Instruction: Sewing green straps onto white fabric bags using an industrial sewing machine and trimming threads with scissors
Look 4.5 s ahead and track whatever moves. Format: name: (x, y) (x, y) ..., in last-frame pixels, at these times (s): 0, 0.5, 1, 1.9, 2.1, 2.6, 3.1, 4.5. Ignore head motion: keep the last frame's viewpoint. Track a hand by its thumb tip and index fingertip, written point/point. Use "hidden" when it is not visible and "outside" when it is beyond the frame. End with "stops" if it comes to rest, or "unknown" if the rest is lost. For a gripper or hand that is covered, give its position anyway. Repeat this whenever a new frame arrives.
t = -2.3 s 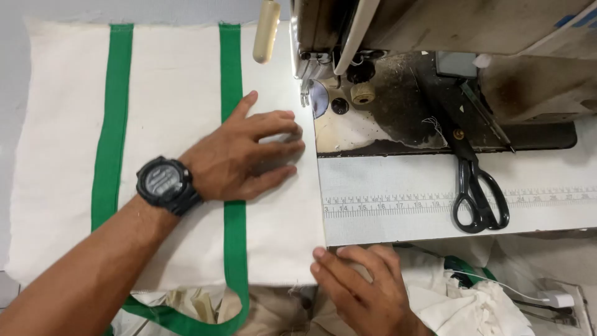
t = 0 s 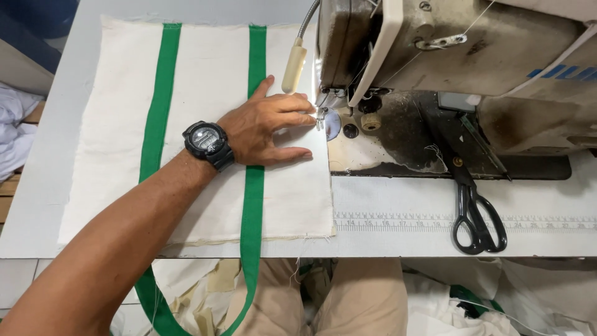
white fabric bag with green straps: (205, 135) (177, 124) (155, 235) (48, 227) (28, 236) (12, 234) (16, 228) (95, 196)
black tailor's scissors: (460, 170) (460, 170) (460, 170) (450, 231) (348, 284) (234, 254) (315, 275) (479, 136)
left hand: (309, 151)/(316, 123) (281, 116)/(279, 89) (216, 155)/(153, 170) (149, 226)/(144, 191) (143, 248)/(141, 211) (146, 255)/(127, 223) (147, 240)/(120, 195) (234, 196)/(223, 147)

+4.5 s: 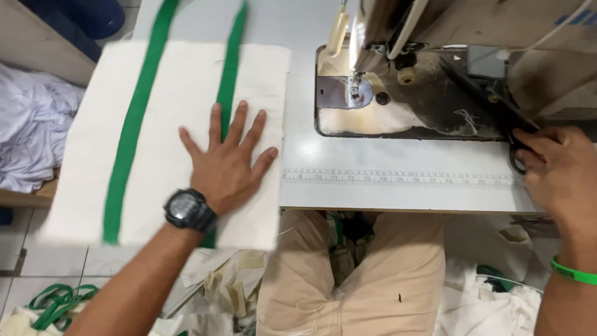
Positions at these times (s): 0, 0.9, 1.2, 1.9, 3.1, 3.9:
white fabric bag with green straps: (170, 145) (251, 127) (254, 105) (254, 98) (250, 104) (252, 104)
left hand: (276, 150)/(266, 112) (339, 115)/(337, 80) (348, 97)/(345, 63) (351, 91)/(347, 58) (348, 79)/(345, 80) (345, 70)/(345, 74)
right hand: (529, 151)/(519, 134) (349, 167)/(364, 159) (353, 145)/(369, 142) (353, 139)/(367, 137) (479, 142)/(509, 114) (507, 147)/(531, 126)

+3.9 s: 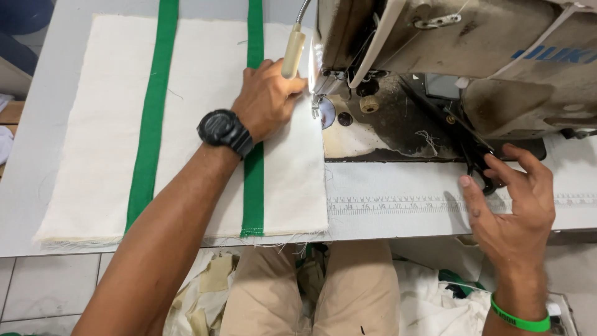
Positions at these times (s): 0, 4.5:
left hand: (301, 90)/(302, 94) (320, 158)/(320, 138)

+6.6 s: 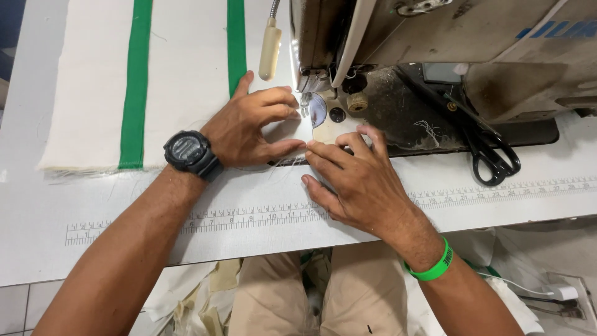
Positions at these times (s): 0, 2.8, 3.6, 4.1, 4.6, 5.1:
white fabric bag with green straps: (182, 70) (179, 43) (173, 40) (172, 35) (51, 136) (70, 273)
black tailor's scissors: (457, 114) (457, 114) (457, 114) (457, 114) (457, 114) (450, 143)
left hand: (299, 148)/(296, 122) (291, 92)/(288, 87) (281, 77)/(279, 53) (285, 87)/(282, 72) (178, 79)/(154, 49) (211, 211)/(165, 172)
right hand: (306, 179)/(309, 157) (531, 133)/(550, 128) unknown

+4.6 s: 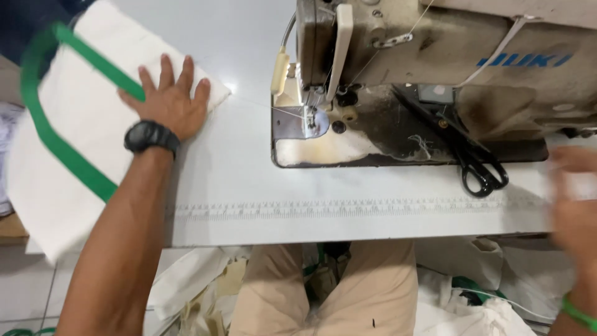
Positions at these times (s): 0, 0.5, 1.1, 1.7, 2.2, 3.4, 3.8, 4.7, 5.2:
white fabric bag with green straps: (103, 126) (105, 240) (87, 225) (93, 232) (119, 229) (153, 236) (153, 241) (150, 235) (146, 173)
black tailor's scissors: (450, 131) (448, 147) (309, 220) (365, 232) (314, 254) (298, 233) (272, 224) (306, 204) (404, 225)
left hand: (207, 85)/(190, 61) (226, 197)/(190, 161) (229, 201)/(186, 162) (246, 237)/(223, 193) (241, 231)/(190, 175) (246, 230)/(180, 177) (250, 231)/(171, 178) (241, 215)/(165, 167) (150, 83)/(83, 65)
right hand: (521, 178)/(522, 155) (465, 196)/(478, 157) (347, 247)/(347, 250) (401, 270)/(394, 262) (368, 305)/(349, 282) (325, 276)/(325, 260) (293, 258)/(300, 257) (324, 250)/(330, 224) (435, 288)/(438, 250)

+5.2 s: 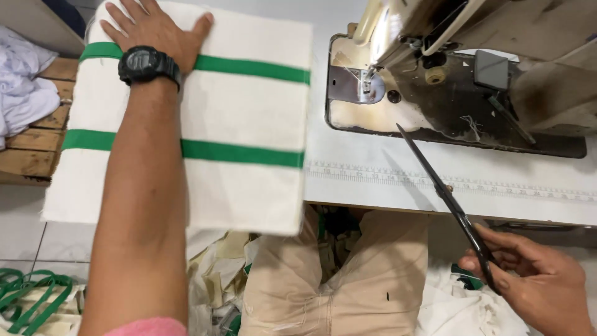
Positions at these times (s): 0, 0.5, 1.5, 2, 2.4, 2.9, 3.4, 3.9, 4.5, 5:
white fabric bag with green straps: (187, 117) (195, 154) (240, 173) (250, 176) (252, 177) (250, 176) (238, 168) (204, 152) (226, 132) (227, 136)
black tailor's scissors: (450, 201) (441, 213) (364, 208) (344, 189) (336, 179) (319, 165) (379, 164) (424, 233) (384, 240) (376, 226)
left hand: (209, 18)/outside (293, 140)/(271, 89) (308, 201)/(276, 135) (315, 212)/(283, 145) (319, 217)/(285, 148) (317, 219)/(285, 151) (301, 187)/(269, 119) (269, 93)/(263, 31) (332, 185)/(309, 125) (334, 193)/(310, 129)
right hand: (475, 261)/(480, 227) (458, 278)/(465, 248) (389, 257)/(385, 233) (367, 236)/(366, 220) (358, 222)/(361, 215) (342, 199)/(344, 202) (404, 224)/(405, 202) (451, 300)/(447, 264) (406, 300)/(403, 270) (393, 279)/(394, 264)

